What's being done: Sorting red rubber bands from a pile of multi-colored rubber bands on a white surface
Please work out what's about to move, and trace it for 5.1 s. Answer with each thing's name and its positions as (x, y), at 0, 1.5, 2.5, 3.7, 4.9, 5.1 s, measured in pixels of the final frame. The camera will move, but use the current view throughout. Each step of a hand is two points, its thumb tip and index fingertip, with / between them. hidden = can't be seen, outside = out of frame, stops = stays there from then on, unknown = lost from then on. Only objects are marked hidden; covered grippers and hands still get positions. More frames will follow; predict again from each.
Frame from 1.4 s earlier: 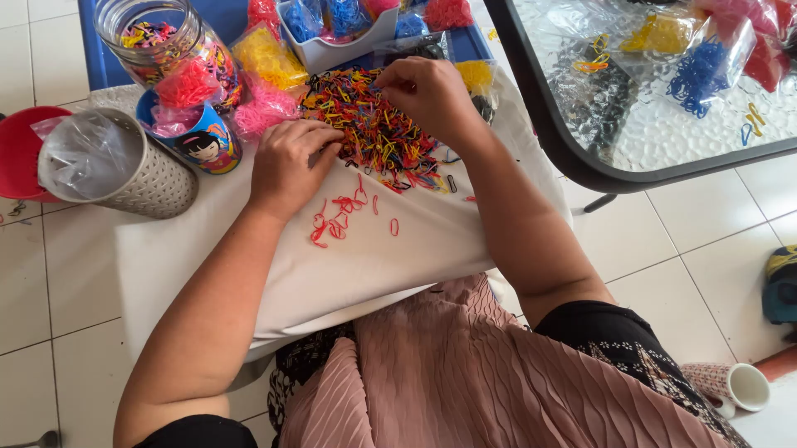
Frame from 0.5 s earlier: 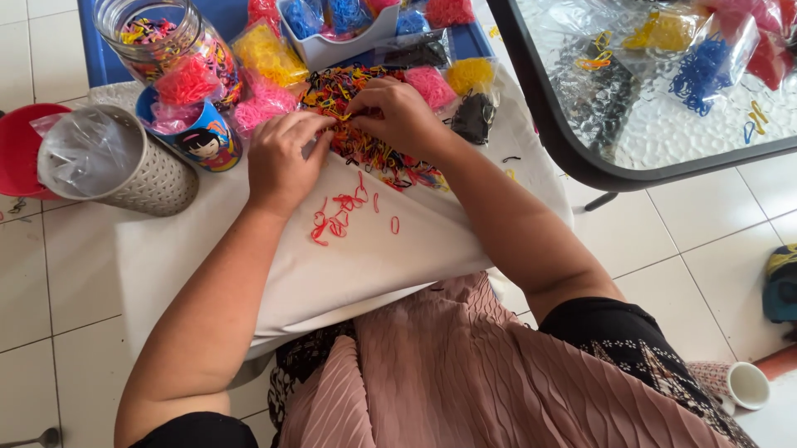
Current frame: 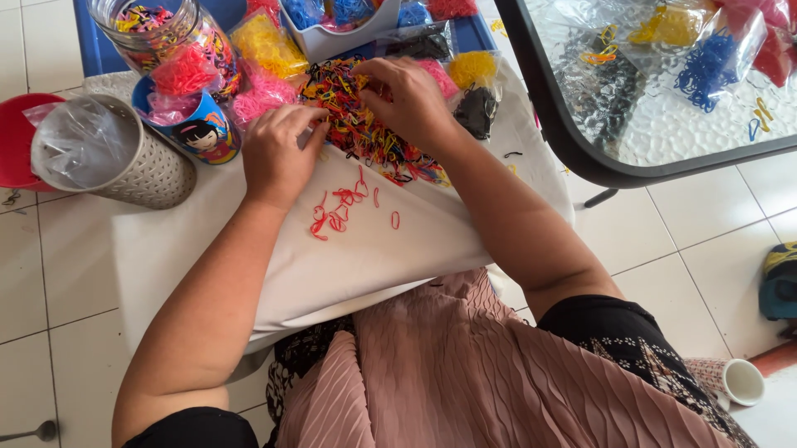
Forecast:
pile of multi-colored rubber bands: (359, 117) (360, 104) (373, 100) (363, 114) stops
red rubber band: hidden (329, 119) (341, 193) hidden hidden hidden
left hand: (325, 123)/(325, 114) (330, 122)/(326, 120) (309, 110)/(316, 103) (320, 119)/(322, 108) stops
right hand: (363, 90)/(355, 73) (336, 122)/(334, 119) (323, 146)/(330, 142) (380, 76)/(368, 48) (398, 105)/(390, 108) (395, 116)/(383, 112)

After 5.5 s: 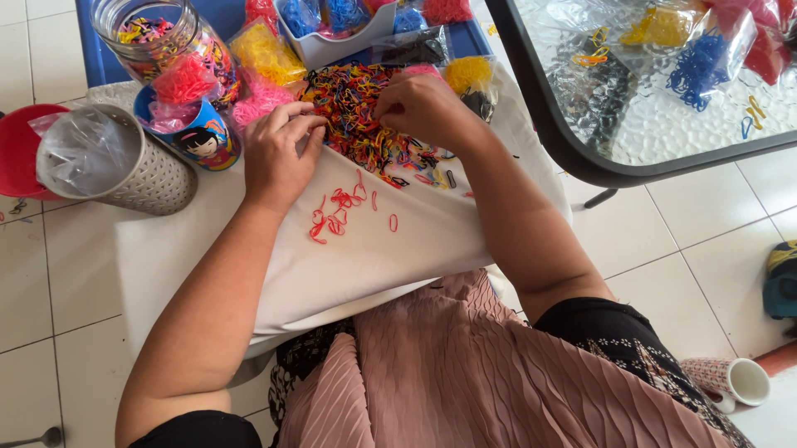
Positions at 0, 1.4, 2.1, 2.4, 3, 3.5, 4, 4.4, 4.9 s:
red rubber band: hidden hidden (355, 132) (348, 134) (346, 193) (358, 204) hidden hidden hidden
left hand: (322, 128)/(324, 123) (325, 129)/(328, 123) (341, 134)/(335, 111) (345, 138)/(345, 131) (334, 131)/(344, 121) (324, 126)/(331, 119) (341, 136)/(342, 116) (347, 140)/(337, 112) (341, 139)/(340, 123)
right hand: (386, 120)/(378, 119) (375, 127)/(371, 127) (362, 129)/(356, 129) (351, 138)/(351, 136) (354, 190)/(338, 191) (377, 88)/(373, 84) (360, 115)/(362, 102) (363, 135)/(346, 103) (369, 79)/(384, 83)

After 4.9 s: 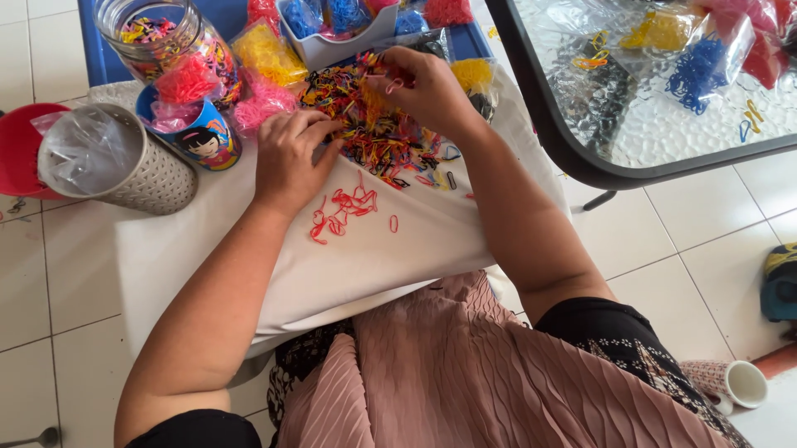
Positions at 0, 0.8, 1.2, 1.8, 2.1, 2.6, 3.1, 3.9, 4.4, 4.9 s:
red rubber band: hidden hidden hidden (349, 115) (347, 114) (335, 125) (334, 168) (334, 191) hidden hidden
left hand: (341, 139)/(340, 124) (325, 132)/(328, 125) (323, 134)/(322, 122) (339, 145)/(335, 141) (331, 130)/(326, 128) (333, 129)/(327, 127) (313, 114)/(320, 117) (306, 114)/(309, 104) (323, 132)/(322, 119) (325, 132)/(326, 123)
right hand: (369, 80)/(385, 84) (366, 107)/(366, 107) (355, 145)/(357, 137) (350, 115)/(356, 123) (352, 113)/(356, 116) (338, 125)/(337, 122) (338, 168)/(333, 162) (332, 149)/(322, 134) (363, 85)/(364, 76) (392, 158)/(383, 76)

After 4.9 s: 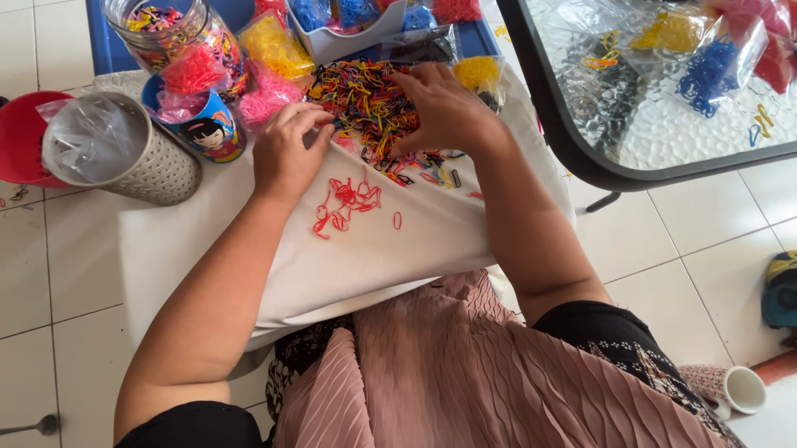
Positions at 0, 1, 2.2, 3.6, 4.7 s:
left hand: (330, 127)/(331, 118) (329, 127)/(331, 119) (329, 128)/(330, 124) (358, 135)/(336, 117) (354, 127)/(338, 119)
right hand: (396, 155)/(390, 72) (379, 62)/(374, 66) (381, 99)/(379, 100) (347, 108)/(343, 106) (348, 105)/(342, 103)

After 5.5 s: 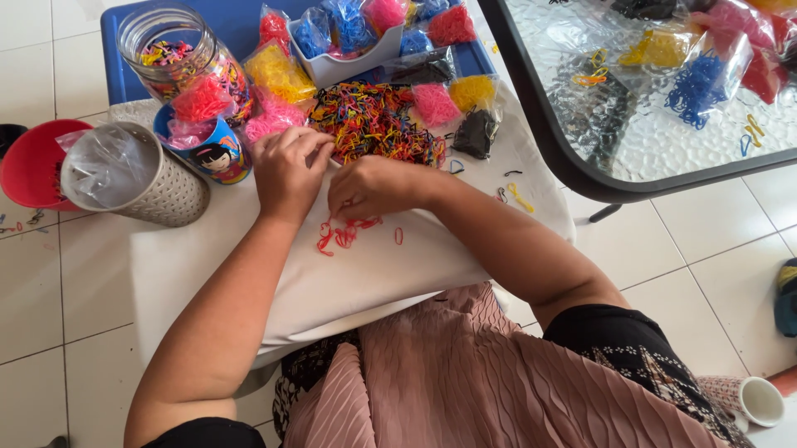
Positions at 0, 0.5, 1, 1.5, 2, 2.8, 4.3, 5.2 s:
red rubber band: hidden hidden hidden hidden hidden hidden (339, 141) (338, 204)
left hand: (331, 144)/(330, 137) (332, 146)/(326, 139) (331, 143)/(328, 141) (333, 145)/(331, 143) (334, 148)/(330, 141) (335, 148)/(330, 146) (348, 153)/(338, 134) (347, 152)/(342, 136)
right hand: (339, 219)/(330, 219) (343, 158)/(333, 105) (369, 89)/(369, 80) (383, 99)/(381, 97) (350, 142)/(341, 122) (378, 106)/(373, 105) (345, 138)/(340, 132) (354, 120)/(361, 120)

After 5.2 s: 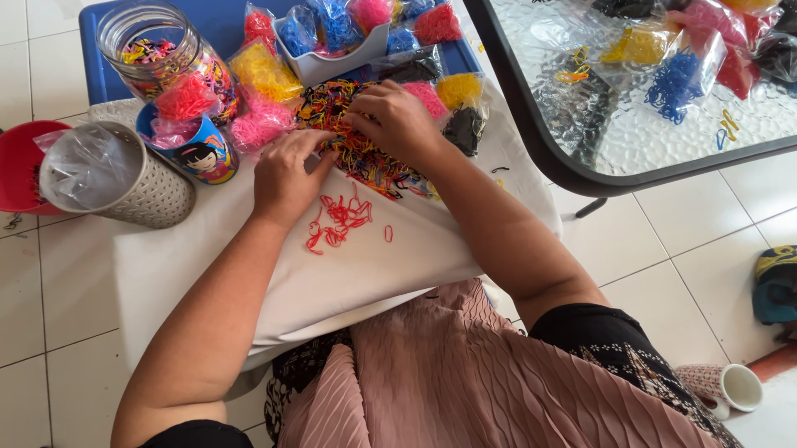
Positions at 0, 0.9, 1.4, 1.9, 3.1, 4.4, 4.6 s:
right hand: (342, 118)/(349, 118) (375, 139)/(357, 104) (359, 100)/(357, 76) (376, 109)/(372, 109) (364, 116)/(362, 114) (370, 173)/(364, 161) (364, 120)/(363, 110)

